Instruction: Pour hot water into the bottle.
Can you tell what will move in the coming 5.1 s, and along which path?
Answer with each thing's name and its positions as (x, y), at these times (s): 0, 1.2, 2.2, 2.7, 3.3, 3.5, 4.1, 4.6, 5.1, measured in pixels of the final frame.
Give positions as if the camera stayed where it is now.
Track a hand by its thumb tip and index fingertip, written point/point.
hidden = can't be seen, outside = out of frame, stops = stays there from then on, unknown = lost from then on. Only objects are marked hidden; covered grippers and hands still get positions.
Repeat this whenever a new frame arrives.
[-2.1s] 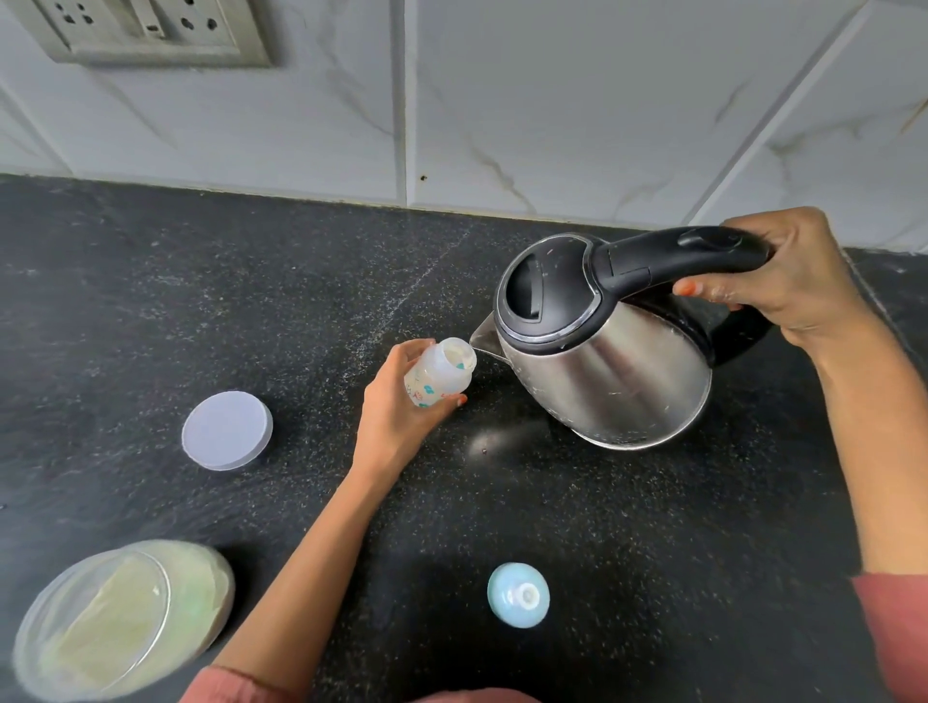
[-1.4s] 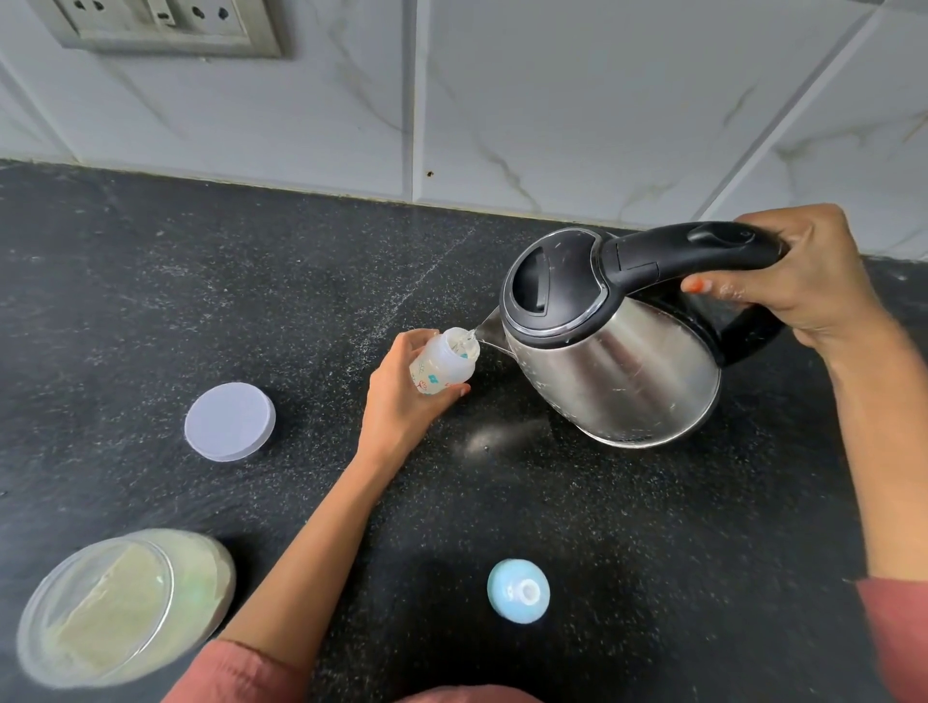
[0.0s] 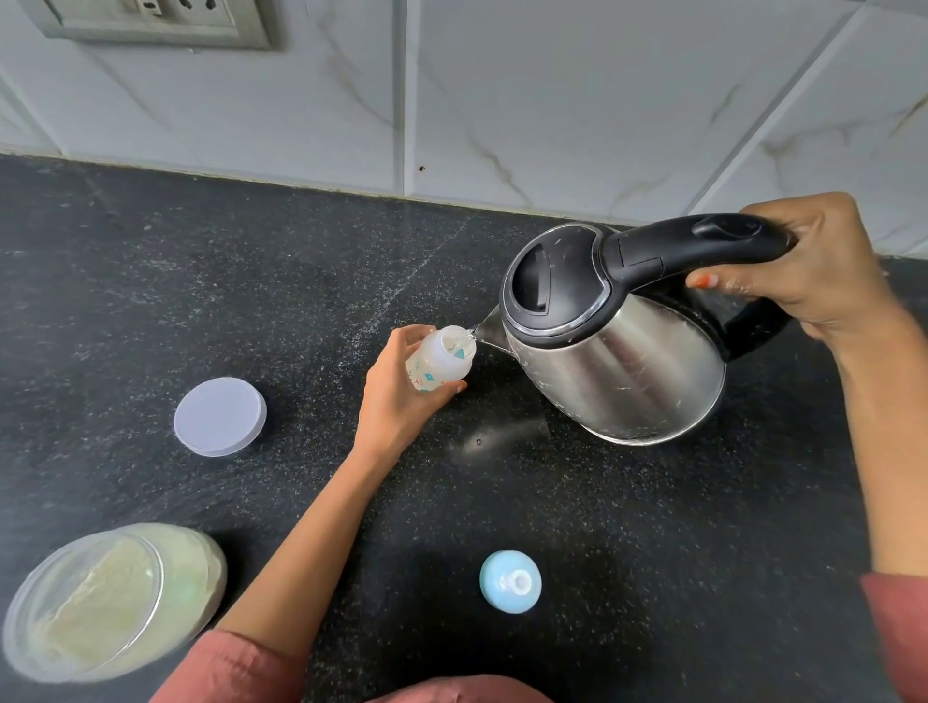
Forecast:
right hand: (714, 273)/(688, 233) (709, 272)/(690, 240) (724, 268)/(701, 236) (724, 266)/(702, 233) (724, 263)/(709, 235) (729, 260)/(711, 227) (725, 261)/(704, 227) (722, 261)/(706, 233) (716, 269)/(699, 228)

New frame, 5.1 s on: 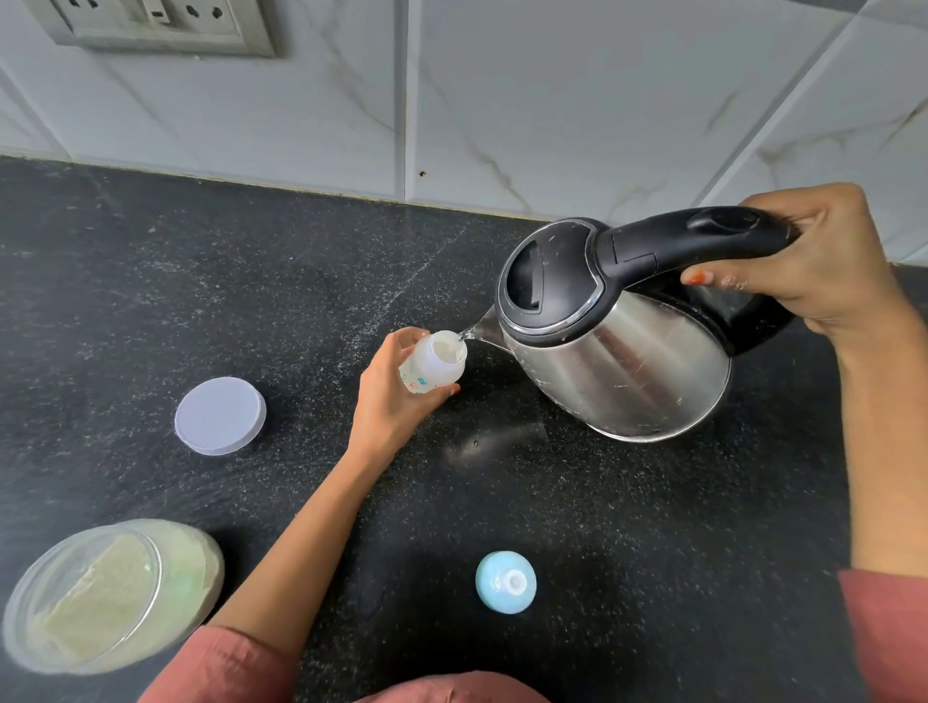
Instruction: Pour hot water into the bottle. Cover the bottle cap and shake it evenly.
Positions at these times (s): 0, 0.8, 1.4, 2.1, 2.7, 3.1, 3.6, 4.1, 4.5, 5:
stainless steel electric kettle: (612, 333) (609, 334) (633, 341) (658, 336) (668, 342) (669, 345) (665, 339) stops
translucent baby bottle with teal print: (432, 362) (438, 362) (454, 358) (460, 371) (470, 381) (467, 406) (444, 501) (419, 574) (413, 584) (398, 601)
blue bottle cap with clear dome: (506, 581) (506, 581) (506, 581) (506, 581) (506, 581) (506, 581) (506, 581) (506, 581) (515, 571) (430, 583)
left hand: (459, 389)/(428, 336) (464, 387)/(433, 334) (482, 381)/(448, 328) (486, 393)/(456, 341) (492, 403)/(467, 351) (487, 428)/(463, 376) (469, 521)/(438, 468) (446, 600)/(412, 549) (440, 617)/(408, 554) (443, 632)/(422, 550)
right hand: (703, 270)/(688, 231) (715, 268)/(699, 232) (778, 276)/(765, 258) (817, 279)/(790, 284) (821, 321)/(787, 301) (812, 320)/(798, 300) (729, 446)/(750, 423) (480, 627)/(502, 526) (485, 601)/(509, 518) (405, 619)/(416, 514)

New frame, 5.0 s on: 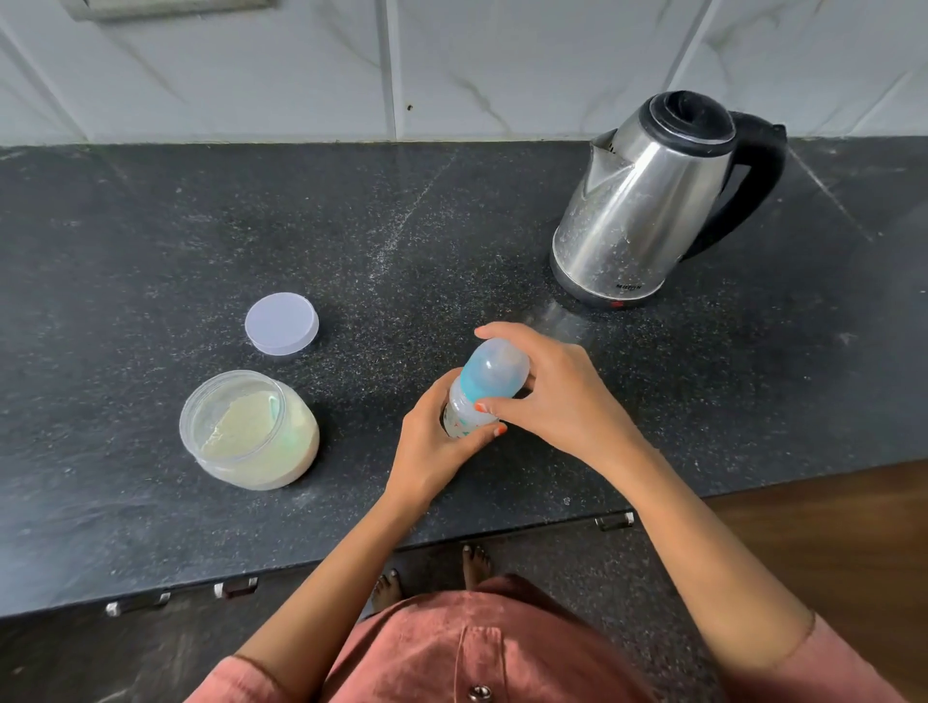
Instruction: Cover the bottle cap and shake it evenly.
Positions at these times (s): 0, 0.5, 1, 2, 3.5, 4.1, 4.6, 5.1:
right hand: (479, 403)/(473, 326) (465, 408)/(467, 344) (485, 420)/(469, 339) (467, 426)/(480, 337) (457, 419)/(477, 355) (451, 411)/(477, 358) (469, 425)/(468, 357) (454, 419)/(476, 355)

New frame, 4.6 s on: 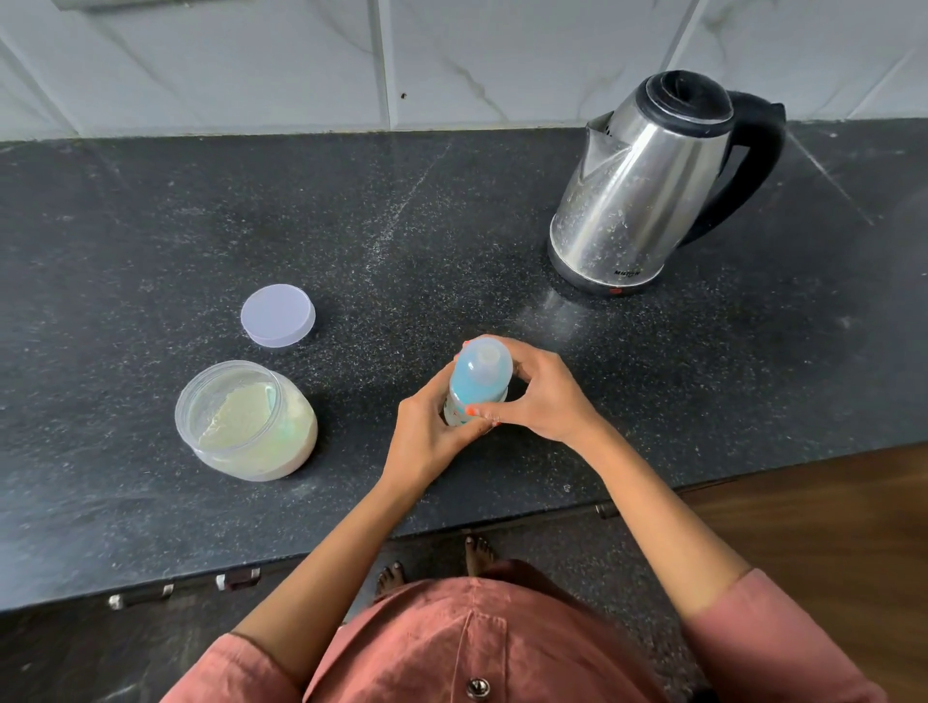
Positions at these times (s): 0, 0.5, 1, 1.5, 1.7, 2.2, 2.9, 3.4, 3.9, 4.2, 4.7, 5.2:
translucent baby bottle with teal print: (464, 406) (466, 411) (475, 410) (502, 406) (540, 341) (505, 387) (539, 340) (488, 419) (514, 394) (497, 425) (506, 406) (532, 349)
blue bottle cap with clear dome: (481, 371) (482, 372) (488, 367) (533, 331) (604, 288) (546, 311) (603, 286) (520, 339) (558, 319) (527, 346) (532, 324) (586, 286)
left hand: (498, 416)/(478, 363) (499, 413)/(483, 362) (449, 423)/(411, 356) (437, 382)/(397, 362) (437, 383)/(396, 357) (430, 385)/(395, 346) stops
right hand: (467, 413)/(465, 345) (452, 407)/(473, 343) (455, 415)/(477, 367) (491, 396)/(497, 367) (551, 318)/(552, 304) (502, 361)/(504, 343) (548, 315)/(546, 298) (478, 403)/(480, 376) (517, 372)/(509, 347) (478, 417)/(482, 382) (501, 400)/(493, 355) (536, 335)/(534, 318)

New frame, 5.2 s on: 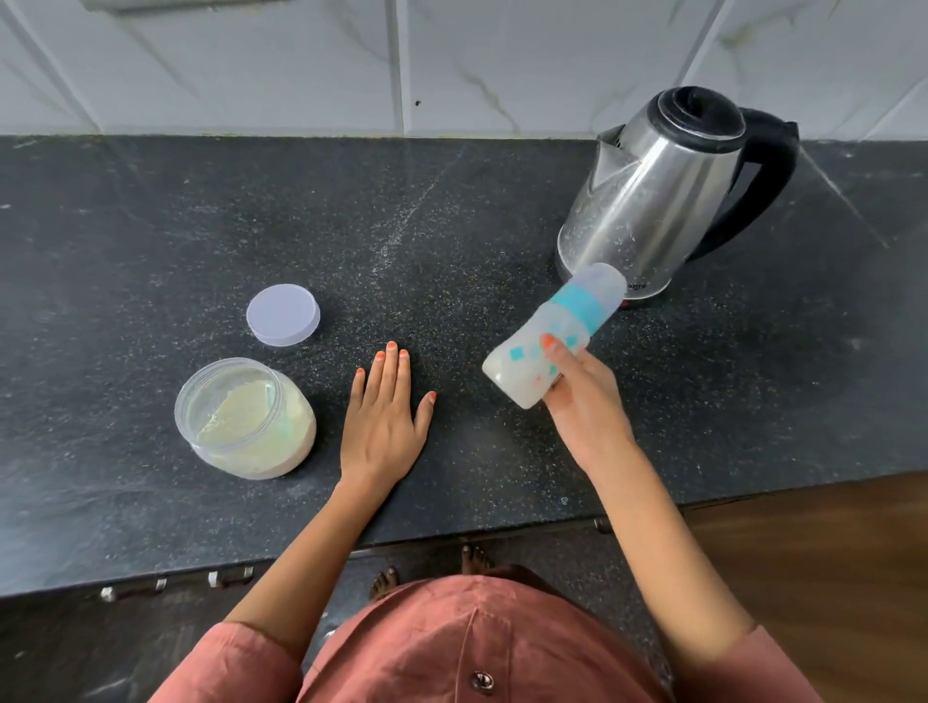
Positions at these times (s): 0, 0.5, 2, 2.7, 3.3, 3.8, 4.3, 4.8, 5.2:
translucent baby bottle with teal print: (534, 358) (510, 392) (525, 374) (548, 353) (488, 442) (519, 389) (544, 362) (494, 432) (488, 443)
blue bottle cap with clear dome: (590, 297) (557, 320) (590, 318) (616, 313) (512, 361) (570, 317) (616, 316) (522, 351) (515, 361)
right hand: (538, 344)/(537, 328) (507, 375)/(511, 350) (535, 351)/(535, 336) (571, 329)/(564, 315) (480, 430)/(483, 402) (519, 367)/(526, 348) (549, 346)/(554, 329) (484, 414)/(490, 390) (480, 425)/(485, 403)

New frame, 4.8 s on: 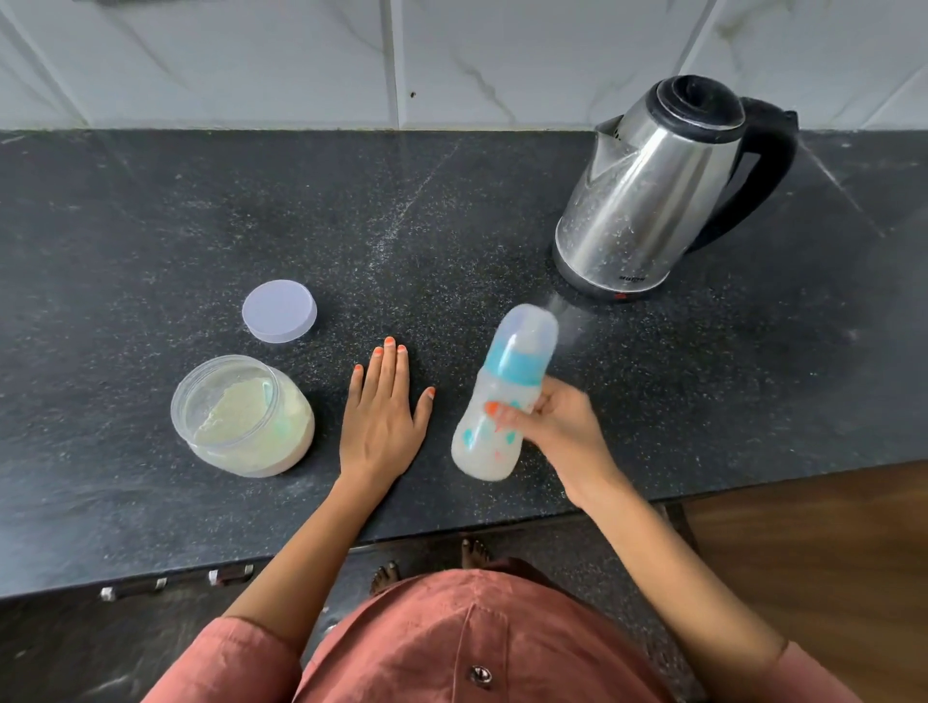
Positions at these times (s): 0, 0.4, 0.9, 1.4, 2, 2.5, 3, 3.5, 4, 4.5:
translucent baby bottle with teal print: (494, 428) (489, 438) (499, 419) (534, 365) (493, 435) (493, 410) (534, 356) (510, 384) (488, 429) (518, 389)
blue bottle cap with clear dome: (522, 345) (515, 356) (535, 338) (597, 310) (519, 350) (533, 332) (598, 309) (562, 317) (511, 347) (563, 318)
right hand: (484, 409)/(490, 385) (481, 420)/(485, 398) (495, 395)/(499, 376) (545, 342)/(547, 330) (485, 413)/(486, 393) (496, 382)/(495, 367) (548, 334)/(547, 321) (515, 358)/(515, 344) (482, 408)/(481, 389) (524, 361)/(521, 346)

